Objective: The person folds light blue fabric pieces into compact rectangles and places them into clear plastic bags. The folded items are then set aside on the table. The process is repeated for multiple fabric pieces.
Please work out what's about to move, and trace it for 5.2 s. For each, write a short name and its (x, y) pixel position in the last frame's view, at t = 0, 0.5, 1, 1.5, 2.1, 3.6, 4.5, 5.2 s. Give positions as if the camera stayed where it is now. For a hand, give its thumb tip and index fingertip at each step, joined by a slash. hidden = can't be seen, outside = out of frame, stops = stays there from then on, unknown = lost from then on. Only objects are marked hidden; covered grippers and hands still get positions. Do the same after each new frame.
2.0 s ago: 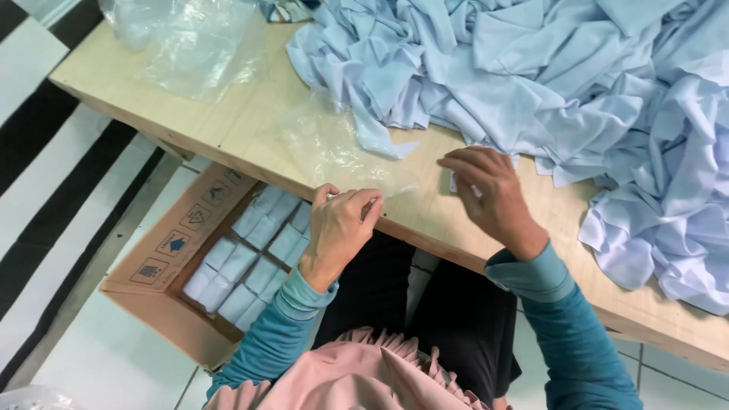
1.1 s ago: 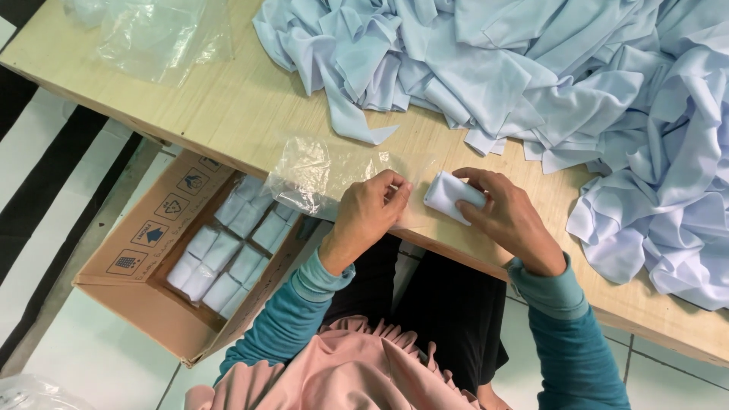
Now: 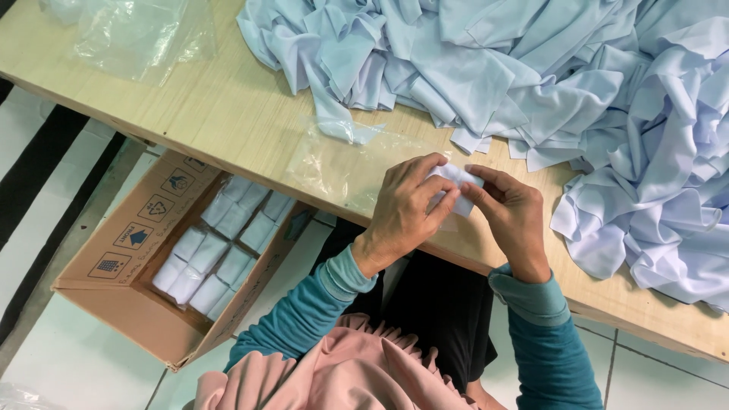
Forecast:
folded light blue fabric bundle: (456, 187) (425, 184) (398, 167) (378, 157) (357, 150) (311, 149) (228, 101) (233, 103)
clear plastic bag: (374, 171) (376, 179) (382, 175) (381, 170) (370, 167) (367, 162) (274, 135) (268, 133)
light blue fabric piece with straps: (469, 87) (469, 87) (469, 87) (469, 87) (469, 87) (469, 87) (469, 87) (456, 103)
left hand: (458, 190)/(451, 191) (425, 189)/(431, 173) (417, 206)/(419, 160) (409, 190)/(402, 146) (426, 206)/(416, 145) (383, 184)/(372, 131) (306, 113)/(307, 111) (425, 121)/(428, 103)
right hand: (462, 188)/(472, 171) (436, 190)/(438, 173) (429, 175)/(427, 161) (422, 162)/(417, 142) (416, 159)/(404, 140) (420, 140)/(392, 125) (552, 132)/(546, 122) (487, 165)/(499, 158)

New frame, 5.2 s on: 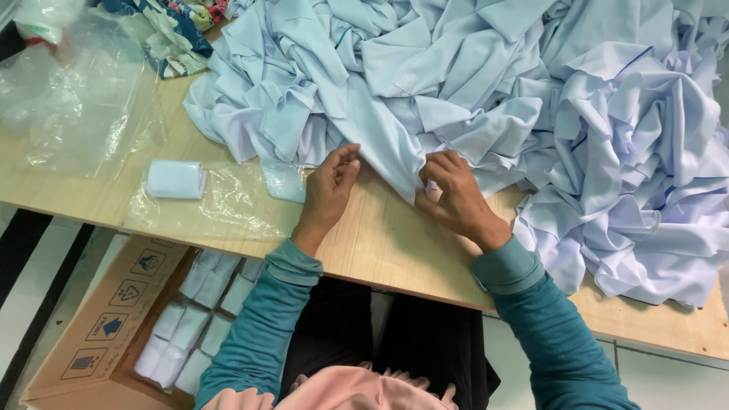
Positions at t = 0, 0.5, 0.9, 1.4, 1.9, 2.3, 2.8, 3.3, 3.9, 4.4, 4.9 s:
light blue fabric piece with straps: (385, 142) (364, 183) (420, 233) (434, 235) (430, 270) (425, 260) (428, 190) (423, 249) stops
left hand: (355, 164)/(357, 148) (347, 156)/(328, 132) (366, 179)/(372, 146) (370, 208)/(377, 199) (351, 268)/(350, 256) (366, 243)/(359, 236) (352, 194)/(360, 178) (326, 230)/(355, 215) (351, 205)/(349, 173) (353, 189)/(358, 178) (348, 188)/(355, 177)
right hand: (418, 193)/(426, 185) (413, 257)/(411, 255) (518, 258)/(499, 271) (494, 261)/(498, 254) (519, 281)/(512, 269) (491, 257)/(496, 249) (509, 211)/(500, 202) (512, 294)/(501, 298) (498, 235)/(497, 228) (496, 230)/(497, 226) (508, 230)/(513, 222)

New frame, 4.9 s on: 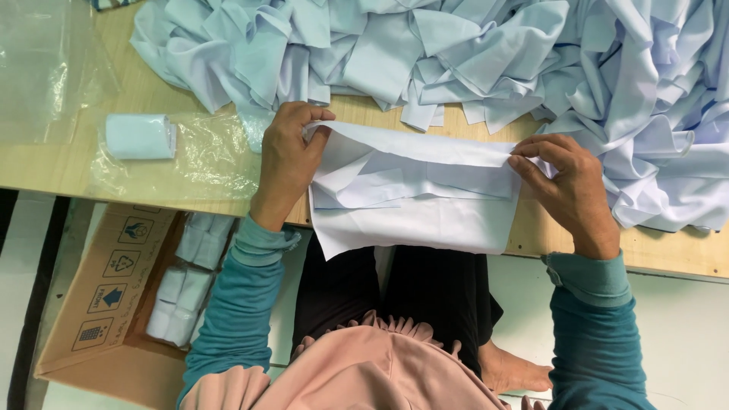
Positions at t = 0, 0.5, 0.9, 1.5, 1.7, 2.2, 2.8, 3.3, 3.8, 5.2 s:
light blue fabric piece with straps: (413, 186) (411, 173) (414, 174) (411, 174) (410, 174) (412, 173) (409, 170) stops
left hand: (324, 133)/(330, 119) (310, 179)/(338, 142) (340, 158)/(339, 151) (328, 161)/(328, 128) (328, 157)/(327, 125) (332, 164)/(331, 129) (382, 168)/(384, 152) (387, 154)/(385, 148) stops
right hand: (512, 165)/(518, 155) (522, 99)/(528, 95) (526, 117)/(528, 115) (472, 160)/(483, 159) (479, 166)/(484, 152) (492, 174)/(495, 134) (437, 180)/(440, 171) (441, 176)/(444, 171) (437, 176)/(439, 171) (427, 189)/(420, 179)

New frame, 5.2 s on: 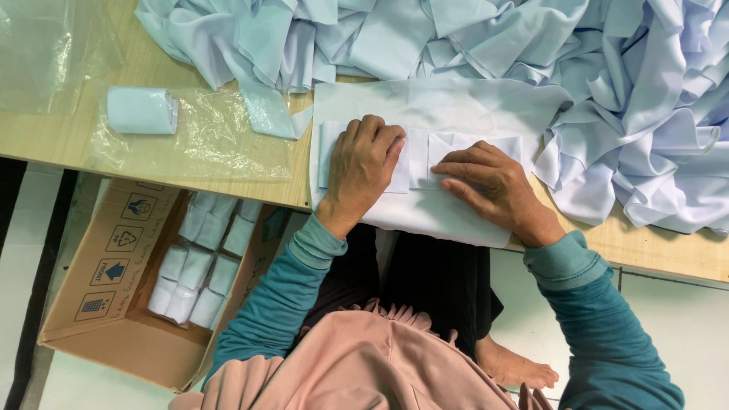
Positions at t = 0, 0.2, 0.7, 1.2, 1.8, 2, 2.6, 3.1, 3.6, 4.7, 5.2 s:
light blue fabric piece with straps: (421, 158) (420, 161) (424, 164) (421, 169) (422, 174) (423, 167) (420, 159) (420, 152) (418, 163) (422, 179) (422, 184)
left hand: (401, 140)/(399, 133) (401, 146)/(401, 132) (320, 234)/(346, 227) (325, 227)/(343, 223) (328, 203)/(326, 195) (333, 167)/(326, 157) (330, 147)/(326, 132) (340, 129)/(347, 94) (327, 127)/(334, 130) (321, 180)/(331, 178) (325, 177)/(323, 176)
right hand: (442, 181)/(435, 170) (499, 153)/(488, 142) (519, 246)/(491, 233) (496, 242)/(483, 234) (522, 214)/(527, 207) (519, 181)/(525, 177) (508, 168)/(519, 155) (490, 149)/(487, 100) (490, 148)/(498, 118) (507, 208)/(505, 195) (513, 212)/(520, 209)

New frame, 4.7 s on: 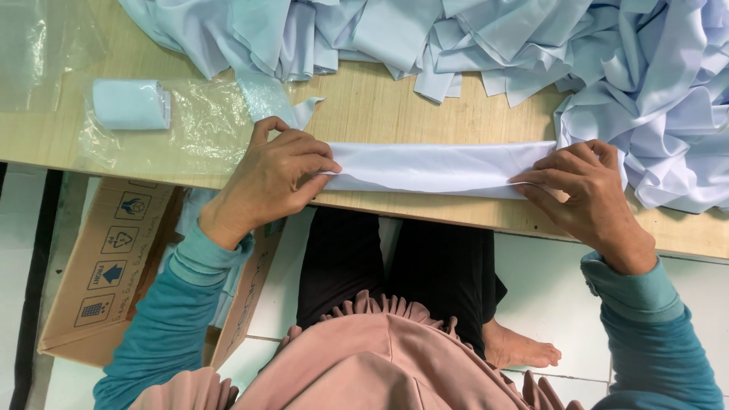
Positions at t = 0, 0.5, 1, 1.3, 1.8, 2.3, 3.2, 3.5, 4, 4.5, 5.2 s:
left hand: (325, 175)/(335, 173) (328, 172)/(326, 170) (325, 176)/(319, 170) (333, 178)/(351, 157) (485, 210)/(497, 180) (487, 213)/(502, 186) (493, 203)/(502, 172) (492, 198)/(503, 171) (485, 199)/(512, 183) (494, 204)/(511, 178) (494, 205)/(508, 181)
right hand: (520, 194)/(517, 181) (525, 199)/(533, 195) (519, 195)/(539, 189) (521, 195)/(543, 191) (515, 192)/(542, 193) (527, 196)/(554, 202) (535, 209)/(542, 197) (541, 208)/(544, 199) (546, 196)/(553, 169) (560, 186)/(564, 161) (519, 174)/(534, 168)

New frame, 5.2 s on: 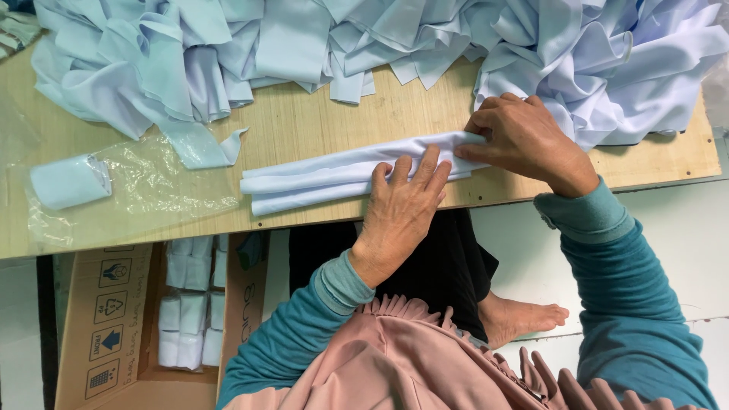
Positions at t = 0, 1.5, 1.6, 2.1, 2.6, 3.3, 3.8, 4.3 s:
light blue fabric piece with straps: (367, 172) (352, 177) (351, 175) (352, 177) stops
left hand: (440, 187)/(445, 162) (429, 180)/(429, 133) (421, 169)/(428, 130) (410, 167)/(416, 152) (405, 174)/(414, 153) (405, 175)/(421, 141) (409, 177)/(421, 144) (411, 176)/(418, 151)
right hand: (461, 151)/(475, 142) (454, 115)/(452, 119) (457, 118)/(450, 128) (444, 144)/(427, 131) (465, 161)/(471, 148) (442, 170)/(438, 167) (428, 170)/(453, 158) (417, 173)/(435, 163)

